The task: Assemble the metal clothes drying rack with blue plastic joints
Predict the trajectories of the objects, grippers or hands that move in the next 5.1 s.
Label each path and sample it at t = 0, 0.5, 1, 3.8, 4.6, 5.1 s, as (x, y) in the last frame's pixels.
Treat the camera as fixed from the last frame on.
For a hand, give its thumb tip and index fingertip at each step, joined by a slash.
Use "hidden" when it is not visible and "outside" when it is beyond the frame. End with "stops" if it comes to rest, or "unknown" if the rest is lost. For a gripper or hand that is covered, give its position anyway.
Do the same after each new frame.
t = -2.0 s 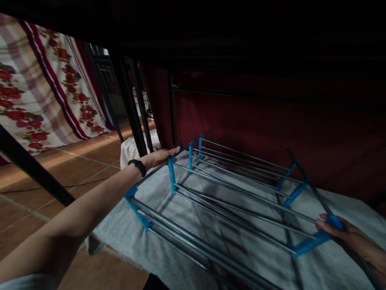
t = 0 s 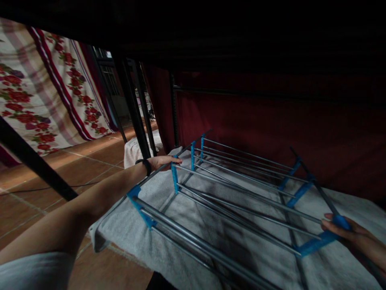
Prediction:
metal drying rack with blue joints: (235, 201) (236, 202) (237, 202) (226, 199) stops
left hand: (183, 163)/(180, 162) (181, 164)/(180, 162) (183, 154)/(181, 160) unknown
right hand: (321, 219)/(323, 216) (322, 224)/(325, 217) (321, 224)/(324, 216) outside unknown

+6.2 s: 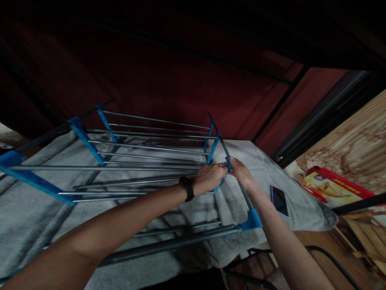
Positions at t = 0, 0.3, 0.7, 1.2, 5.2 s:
metal drying rack with blue joints: (148, 176) (147, 173) (147, 173) (146, 173) (168, 178)

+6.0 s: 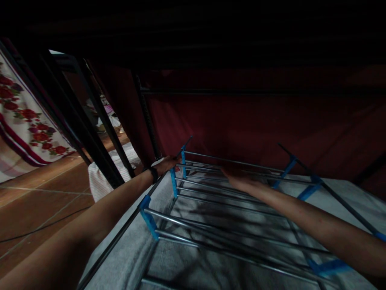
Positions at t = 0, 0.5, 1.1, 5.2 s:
metal drying rack with blue joints: (235, 219) (232, 220) (232, 221) (224, 193)
right hand: (226, 176)/(218, 169) (222, 177)/(214, 171) (219, 177)/(214, 172) (282, 157)/(286, 160)

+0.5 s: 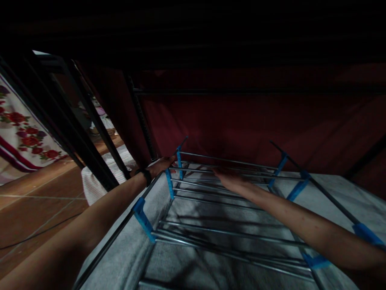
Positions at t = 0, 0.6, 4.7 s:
metal drying rack with blue joints: (229, 219) (229, 220) (221, 192)
left hand: (180, 157)/(175, 164) (180, 157)/(175, 165) (248, 165)/(248, 166)
right hand: (219, 176)/(211, 171) (215, 177)/(210, 172) (276, 155)/(281, 158)

